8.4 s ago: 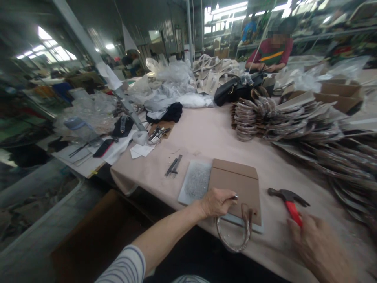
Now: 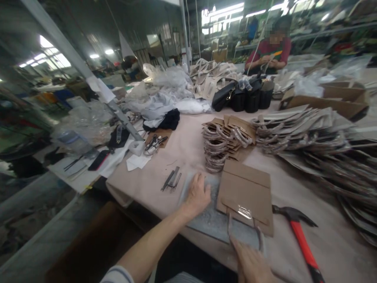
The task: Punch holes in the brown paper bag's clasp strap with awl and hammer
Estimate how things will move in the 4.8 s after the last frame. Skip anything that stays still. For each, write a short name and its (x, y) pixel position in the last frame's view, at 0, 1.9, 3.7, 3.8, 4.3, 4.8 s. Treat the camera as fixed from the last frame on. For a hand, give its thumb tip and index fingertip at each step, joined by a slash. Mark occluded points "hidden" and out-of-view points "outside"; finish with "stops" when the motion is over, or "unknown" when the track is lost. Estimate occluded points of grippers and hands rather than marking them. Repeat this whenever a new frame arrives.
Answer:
brown bag panel with metal clasp: (246, 197) (243, 206) (236, 207) stops
metal awl with white tape: (168, 180) (168, 180) hidden (171, 173) (175, 185) (200, 206)
gray punching board: (216, 207) (216, 209) (208, 206) stops
left hand: (208, 185)/(206, 176) (193, 211)/(194, 200) (173, 183)/(171, 181) (173, 181)/(169, 181) (179, 191)/(179, 190) (208, 215)/(209, 210)
right hand: (243, 257)/(231, 234) (261, 230)/(266, 222) (257, 237)/(260, 229) (255, 241)/(261, 228) (224, 233)/(220, 223) (223, 232)/(219, 222)

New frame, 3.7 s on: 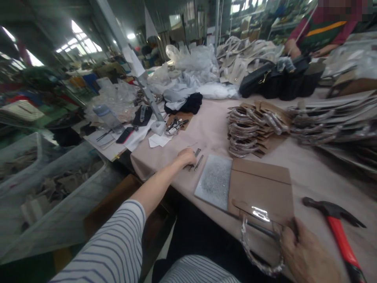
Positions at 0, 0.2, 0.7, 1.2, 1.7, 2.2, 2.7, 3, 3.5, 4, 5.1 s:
metal awl with white tape: hidden (193, 155) (199, 163) (225, 186) (227, 187) (230, 188) (231, 192) (230, 190) (227, 191) (229, 189) (222, 189)
left hand: (193, 164)/(192, 161) (194, 162)/(190, 161) (205, 168)/(203, 168) (234, 194)/(235, 190) (235, 194)/(236, 191) (237, 195)/(239, 192) (238, 198)/(240, 194) (238, 197)/(240, 195) (236, 197)/(235, 195) (238, 196)/(239, 193) (232, 195)/(233, 191)
right hand: (288, 224)/(291, 218) (287, 227)/(294, 217) (249, 214)/(245, 205) (249, 213)/(244, 204) (249, 214)/(244, 204) (250, 213)/(245, 204) (250, 213)/(244, 204) (251, 209)/(245, 203) (239, 194)/(250, 202) (243, 191)/(254, 199) (238, 195)/(248, 195)

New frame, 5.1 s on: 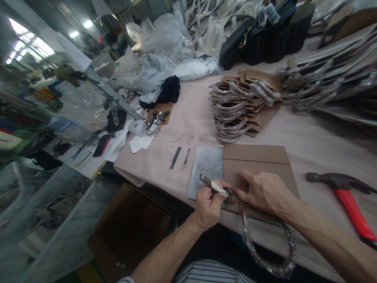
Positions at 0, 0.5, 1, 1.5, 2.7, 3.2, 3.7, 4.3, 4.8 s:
brown bag panel with metal clasp: (259, 180) (259, 180) (259, 180) (259, 180) (259, 180) (259, 180) (268, 190) (273, 192) (275, 195)
metal awl with white tape: (214, 186) (216, 186) (220, 187) (227, 190) (224, 183) (224, 183) (223, 179) (224, 174) (222, 180)
left hand: (226, 193)/(227, 187) (228, 192)/(228, 186) (232, 194)/(231, 188) (237, 197)/(237, 194) (233, 193)/(234, 188) (233, 191)/(234, 187) (233, 185)/(232, 184) (236, 183)/(235, 182) (240, 188)/(236, 189)
right hand: (235, 186)/(246, 184) (233, 184)/(244, 186) (236, 184)/(244, 184) (240, 182)/(243, 182) (289, 250)/(275, 239) (271, 235)/(264, 225) (249, 222)/(242, 219) (242, 209)/(239, 214) (244, 223)/(241, 223)

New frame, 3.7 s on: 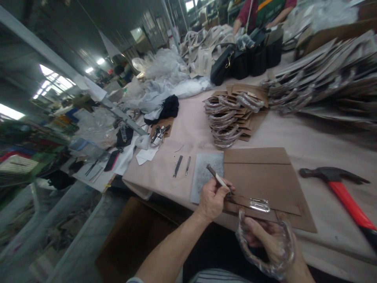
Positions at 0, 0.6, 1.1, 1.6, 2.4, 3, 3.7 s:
brown bag panel with metal clasp: (263, 188) (265, 188) (268, 190) (270, 193) (263, 191) (261, 175) (261, 183)
metal awl with white tape: (220, 180) (219, 175) (216, 178) (216, 183) (215, 186) (226, 169) (226, 175)
left hand: (229, 184)/(229, 184) (229, 181)/(230, 181) (229, 182)/(229, 186) (228, 187)/(228, 191) (226, 192)/(227, 194) (234, 180)/(235, 177) (233, 185)/(234, 183)
right hand: (246, 217)/(242, 218) (236, 203)/(236, 211) (241, 217)/(240, 219) (245, 227)/(244, 225) (239, 223)/(241, 216) (238, 199)/(239, 208) (243, 209)/(238, 213)

